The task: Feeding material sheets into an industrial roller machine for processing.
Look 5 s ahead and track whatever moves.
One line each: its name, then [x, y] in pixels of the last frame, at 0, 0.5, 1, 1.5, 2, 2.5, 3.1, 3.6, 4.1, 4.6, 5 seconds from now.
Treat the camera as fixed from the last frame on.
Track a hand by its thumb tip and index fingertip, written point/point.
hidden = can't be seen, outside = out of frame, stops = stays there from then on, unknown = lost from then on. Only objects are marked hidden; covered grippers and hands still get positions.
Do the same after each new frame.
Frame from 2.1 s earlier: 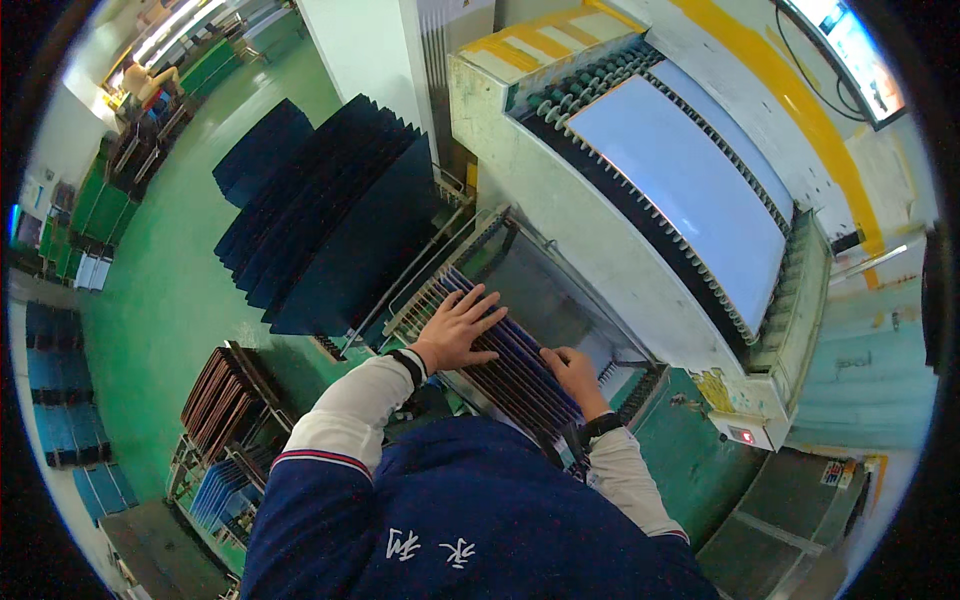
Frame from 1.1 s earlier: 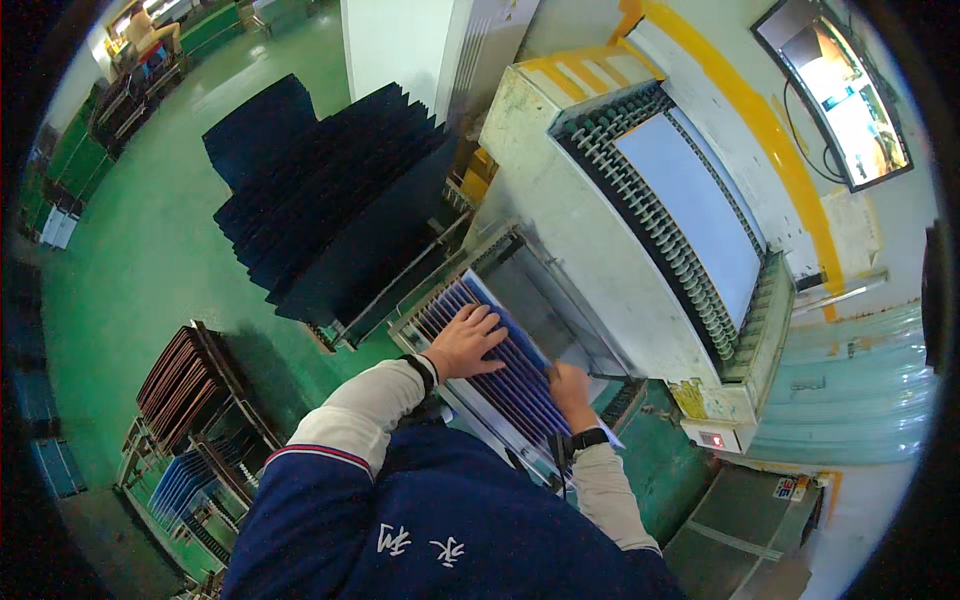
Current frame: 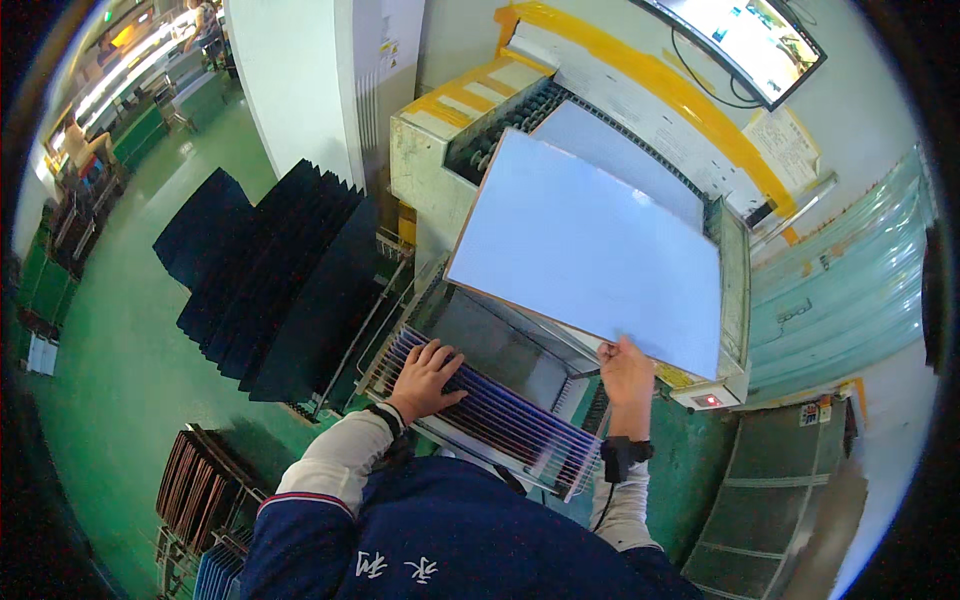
pale blue copper-edged sheet: [593, 249] [587, 257] [581, 241] [586, 236] [590, 230] [637, 164] stops
pale blue copper-edged sheet: hidden hidden hidden hidden hidden hidden [476, 366] [479, 373] [499, 381] [524, 332] [629, 241]
right hand: [626, 341]/[625, 333] [596, 321]/[593, 318] [587, 299]/[572, 308] [594, 287]/[579, 296] [595, 278]/[580, 285] [528, 342]/[523, 350] [503, 385]/[510, 386] [509, 395]/[517, 390] [518, 392]/[522, 390] [604, 372]/[615, 361] [655, 348]/[659, 335]

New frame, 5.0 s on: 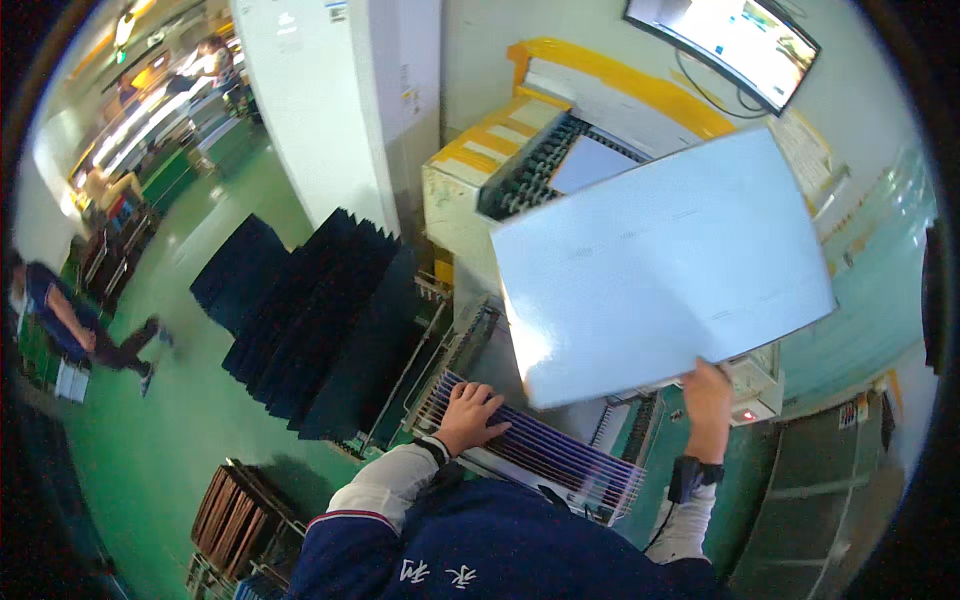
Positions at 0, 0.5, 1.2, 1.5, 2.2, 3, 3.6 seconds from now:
pale blue copper-edged sheet: [660, 270] [645, 298] [661, 288] [661, 278] [667, 262] [667, 249] [665, 219]
left hand: [509, 425]/[503, 400] [501, 413]/[494, 394] [397, 485]/[400, 486] [398, 476]/[401, 477] [403, 465]/[407, 466] [403, 477]/[409, 474] [386, 497]/[390, 492]
right hand: [691, 371]/[694, 358] [637, 364]/[637, 359] [619, 340]/[609, 343] [615, 328]/[604, 333] [624, 310]/[610, 317] [637, 301]/[620, 304] [625, 307]/[611, 309]

